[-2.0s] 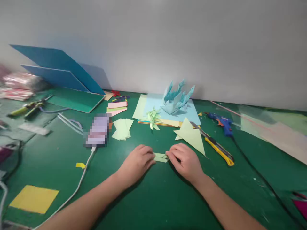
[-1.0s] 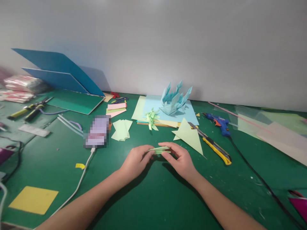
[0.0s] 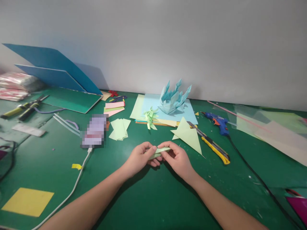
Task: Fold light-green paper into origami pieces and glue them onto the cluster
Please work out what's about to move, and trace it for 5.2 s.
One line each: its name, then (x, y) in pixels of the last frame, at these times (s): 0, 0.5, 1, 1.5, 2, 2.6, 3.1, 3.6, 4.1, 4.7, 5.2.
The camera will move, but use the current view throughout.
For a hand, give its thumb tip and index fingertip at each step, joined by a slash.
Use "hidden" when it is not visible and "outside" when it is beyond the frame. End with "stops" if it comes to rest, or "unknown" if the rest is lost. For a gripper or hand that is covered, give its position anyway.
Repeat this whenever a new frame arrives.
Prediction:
left hand: (161, 145)/(155, 152) (162, 150)/(157, 155) (163, 152)/(156, 157) (163, 151)/(158, 156) (161, 146)/(156, 151) (162, 151)/(159, 152) (160, 148)/(158, 150) (162, 152)/(159, 151) (161, 150)/(158, 149) (159, 148)/(158, 147) (159, 145)/(157, 148)
right hand: (162, 151)/(158, 149) (160, 151)/(159, 151) (159, 153)/(158, 152) (161, 151)/(160, 145) (160, 153)/(160, 154) (160, 154)/(160, 158) (161, 155)/(159, 157) (158, 154)/(158, 161) (163, 153)/(158, 155) (167, 151)/(156, 151) (162, 157)/(158, 147)

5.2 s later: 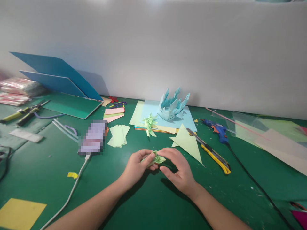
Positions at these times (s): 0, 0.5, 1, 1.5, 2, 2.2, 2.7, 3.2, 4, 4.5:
left hand: (159, 153)/(157, 156) (161, 160)/(157, 157) (158, 160)/(157, 162) (159, 160)/(157, 164) (159, 160)/(157, 164) (159, 160)/(158, 162) (159, 157)/(158, 161) (158, 158)/(157, 156) (161, 160)/(159, 160) (163, 158)/(161, 158)
right hand: (162, 166)/(157, 155) (159, 161)/(158, 162) (158, 163)/(157, 163) (159, 162)/(156, 161) (159, 162)/(155, 161) (159, 161)/(156, 160) (161, 159)/(159, 161) (161, 160)/(157, 159) (161, 160)/(164, 165) (162, 156)/(163, 163)

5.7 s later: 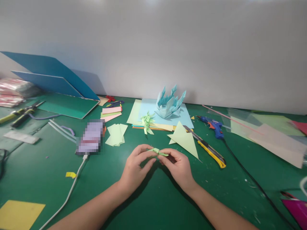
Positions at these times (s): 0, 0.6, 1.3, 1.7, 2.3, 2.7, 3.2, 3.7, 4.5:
folded light-green paper strip: (156, 151) (156, 153) (156, 154) (155, 152) (152, 155) (152, 156) stops
left hand: (152, 158)/(158, 155) (151, 157)/(155, 159) (151, 157)/(155, 160) (151, 157)/(153, 156) (153, 158)/(147, 151) (154, 158)/(148, 151) (156, 157)/(147, 152) (154, 158)/(152, 155) (157, 158)/(152, 153)
right hand: (159, 156)/(157, 155) (156, 158)/(156, 157) (157, 159)/(162, 152) (157, 157)/(159, 153) (156, 157)/(157, 159) (157, 157)/(160, 161) (155, 159)/(155, 159) (158, 157)/(155, 159) (158, 158)/(153, 161)

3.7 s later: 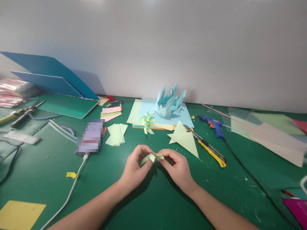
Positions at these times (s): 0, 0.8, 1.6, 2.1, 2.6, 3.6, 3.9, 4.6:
left hand: (154, 158)/(152, 155) (157, 158)/(152, 152) (157, 161)/(149, 155) (154, 161)/(152, 155) (153, 163)/(152, 157) (160, 160)/(156, 154) (161, 159)/(155, 155) (157, 161)/(154, 158)
right hand: (158, 157)/(155, 159) (158, 158)/(154, 161) (157, 160)/(152, 161) (158, 161)/(157, 166) (158, 162)/(156, 166) (161, 156)/(161, 158) (159, 158)/(162, 161) (158, 160)/(155, 161)

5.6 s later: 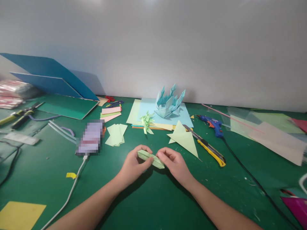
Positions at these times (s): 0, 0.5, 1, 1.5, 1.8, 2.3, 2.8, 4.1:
folded light-green paper strip: (152, 158) (153, 156) (150, 152) (153, 154) (153, 151) (154, 155) stops
left hand: (155, 158)/(151, 154) (158, 158)/(150, 149) (156, 153)/(150, 148) (155, 155)/(150, 153) (156, 156)/(151, 155) (157, 156)/(154, 156) (156, 153)/(152, 159) (155, 151)/(151, 157)
right hand: (158, 152)/(158, 159) (156, 155)/(159, 161) (159, 150)/(159, 162) (154, 158)/(161, 163) (153, 159)/(155, 157) (158, 156)/(159, 153) (156, 156)/(155, 155) (156, 158)/(158, 159)

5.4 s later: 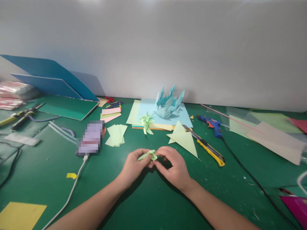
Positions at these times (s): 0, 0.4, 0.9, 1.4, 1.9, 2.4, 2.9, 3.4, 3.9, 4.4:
left hand: (155, 154)/(153, 155) (151, 153)/(152, 151) (148, 155)/(152, 149) (150, 153)/(151, 149) (152, 150)/(151, 150) (154, 155)/(153, 152) (151, 158)/(151, 157) (154, 157)/(152, 153) (156, 154)/(153, 156) (156, 156)/(153, 158)
right hand: (156, 160)/(154, 158) (154, 159)/(154, 156) (153, 160)/(151, 156) (155, 161)/(148, 156) (157, 160)/(151, 154) (155, 158)/(153, 159) (153, 160)/(152, 160) (154, 159)/(152, 159) (157, 158)/(153, 156) (157, 157)/(154, 157)

